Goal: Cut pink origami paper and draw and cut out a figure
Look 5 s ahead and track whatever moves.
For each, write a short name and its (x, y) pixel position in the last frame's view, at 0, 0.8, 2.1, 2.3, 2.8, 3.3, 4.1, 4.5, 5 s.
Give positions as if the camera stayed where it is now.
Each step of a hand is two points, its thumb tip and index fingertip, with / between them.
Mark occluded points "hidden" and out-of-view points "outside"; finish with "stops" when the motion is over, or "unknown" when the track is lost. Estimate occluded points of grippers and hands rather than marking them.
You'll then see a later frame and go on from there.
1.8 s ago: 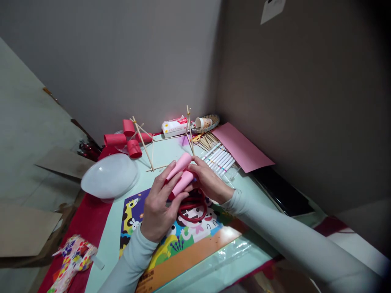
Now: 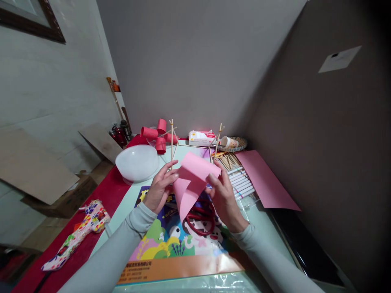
small pink origami paper: (192, 181) (188, 213) (197, 203) (194, 193) (194, 187) (197, 189) (197, 182) (193, 171) (187, 178)
right hand: (211, 174)/(214, 160) (201, 187)/(194, 181) (206, 180)/(200, 179) (211, 173)/(205, 173) (213, 174)/(207, 174) (213, 174)/(210, 177) (221, 171)/(217, 178) (214, 173)/(214, 179) (198, 187)/(197, 179)

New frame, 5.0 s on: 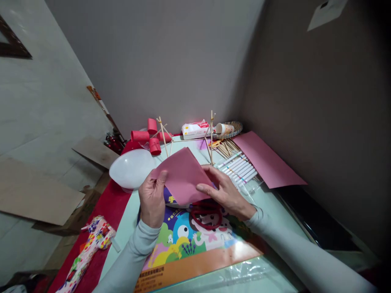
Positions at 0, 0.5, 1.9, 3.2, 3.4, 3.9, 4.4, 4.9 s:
small pink origami paper: (183, 176) (197, 191) (198, 199) (194, 201) (193, 199) (197, 200) (202, 204) (201, 199)
left hand: (166, 170)/(168, 170) (181, 180)/(182, 182) (181, 178)/(182, 171) (179, 178)/(179, 171) (178, 179)/(176, 170) (176, 181)/(183, 175) (180, 179)/(182, 178) (182, 181)/(185, 181)
right hand: (196, 183)/(194, 175) (208, 174)/(212, 188) (206, 173)/(202, 161) (202, 178)/(203, 168) (203, 180)/(206, 168) (203, 178)/(210, 167) (200, 184)/(208, 165) (206, 173)/(204, 166)

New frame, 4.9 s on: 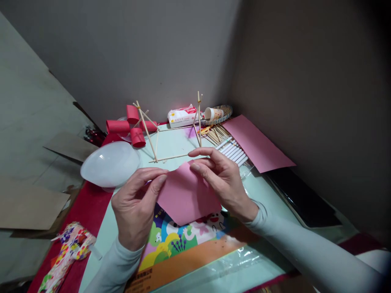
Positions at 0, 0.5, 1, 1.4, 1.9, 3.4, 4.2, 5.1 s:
small pink origami paper: (186, 195) (186, 198) (186, 202) (178, 177) (175, 174) (171, 201) (164, 217) (160, 268)
left hand: (163, 176)/(167, 176) (165, 177)/(168, 177) (174, 180)/(175, 183) (151, 169)/(153, 175) (148, 171)/(150, 178) (154, 198)/(152, 199) (127, 225)/(138, 223) (131, 262)/(154, 253)
right hand: (191, 165)/(189, 157) (188, 172)/(185, 157) (189, 173)/(182, 156) (192, 156)/(193, 147) (202, 153)/(200, 161) (188, 209)/(187, 179) (196, 194)/(192, 188) (175, 253)/(150, 255)

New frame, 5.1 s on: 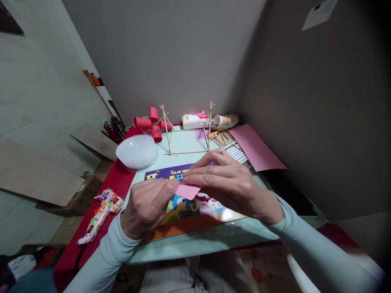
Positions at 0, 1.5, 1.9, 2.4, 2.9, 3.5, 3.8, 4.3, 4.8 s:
small pink origami paper: (188, 191) (180, 183) (182, 173) (183, 180) (181, 185) (188, 177) (189, 173) (191, 166) (188, 165)
left hand: (171, 189)/(183, 188) (175, 156)/(172, 159) (176, 153)/(172, 156) (178, 156)/(175, 158) (177, 157)/(172, 160) (178, 162)/(172, 168) (178, 161)/(170, 166) (176, 157)/(168, 164) (188, 163)/(185, 172)
right hand: (196, 186)/(186, 180) (203, 193)/(190, 189) (204, 161)/(195, 151) (194, 176)/(195, 183) (195, 178)/(193, 184) (200, 171)/(202, 178) (202, 169)/(203, 175) (203, 166)/(204, 172) (202, 164)/(201, 170)

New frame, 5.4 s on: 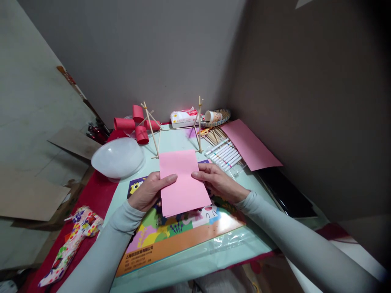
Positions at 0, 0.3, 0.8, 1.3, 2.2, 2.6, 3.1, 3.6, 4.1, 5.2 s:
small pink origami paper: (182, 181) (182, 180) (182, 179) (183, 179) (182, 175) (183, 176) (187, 191) (182, 166) (185, 170) (148, 157)
red-handled scissors: (196, 205) (196, 205) (196, 205) (196, 205) (196, 205) (196, 205) (196, 205) (196, 205) (196, 205) (192, 168)
left hand: (180, 177)/(182, 179) (181, 177)/(185, 179) (181, 177)/(185, 180) (177, 175)/(178, 180) (176, 172)/(179, 174) (176, 173)/(180, 173) (169, 172)/(169, 174) (170, 172)/(170, 162) (171, 173)/(173, 166) (147, 157)/(143, 155)
right hand: (191, 175)/(188, 177) (191, 174)/(184, 173) (192, 174)/(183, 171) (192, 174)/(185, 170) (193, 171)/(185, 163) (194, 170)/(186, 164) (193, 179)/(189, 181) (194, 148)/(192, 143) (192, 153)/(193, 153) (191, 171)/(190, 164)

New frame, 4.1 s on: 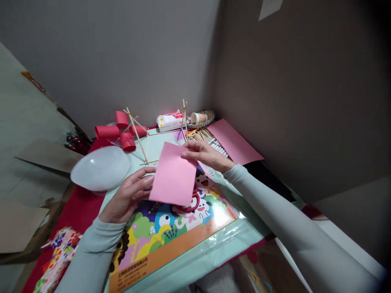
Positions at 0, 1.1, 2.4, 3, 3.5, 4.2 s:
small pink origami paper: (175, 174) (134, 165) (135, 164) (135, 164) (135, 164) (138, 167)
red-handled scissors: (190, 203) (182, 174) (186, 183) stops
left hand: (159, 179)/(162, 171) (133, 165)/(129, 163) (137, 165)/(130, 160) (136, 164)/(132, 162) (137, 165)/(133, 165) (138, 165)/(135, 163)
right hand: (180, 157)/(181, 157) (180, 174)/(179, 167) (174, 192)/(176, 178) (177, 187)/(179, 180) (176, 184)/(179, 181) (176, 184)/(180, 184)

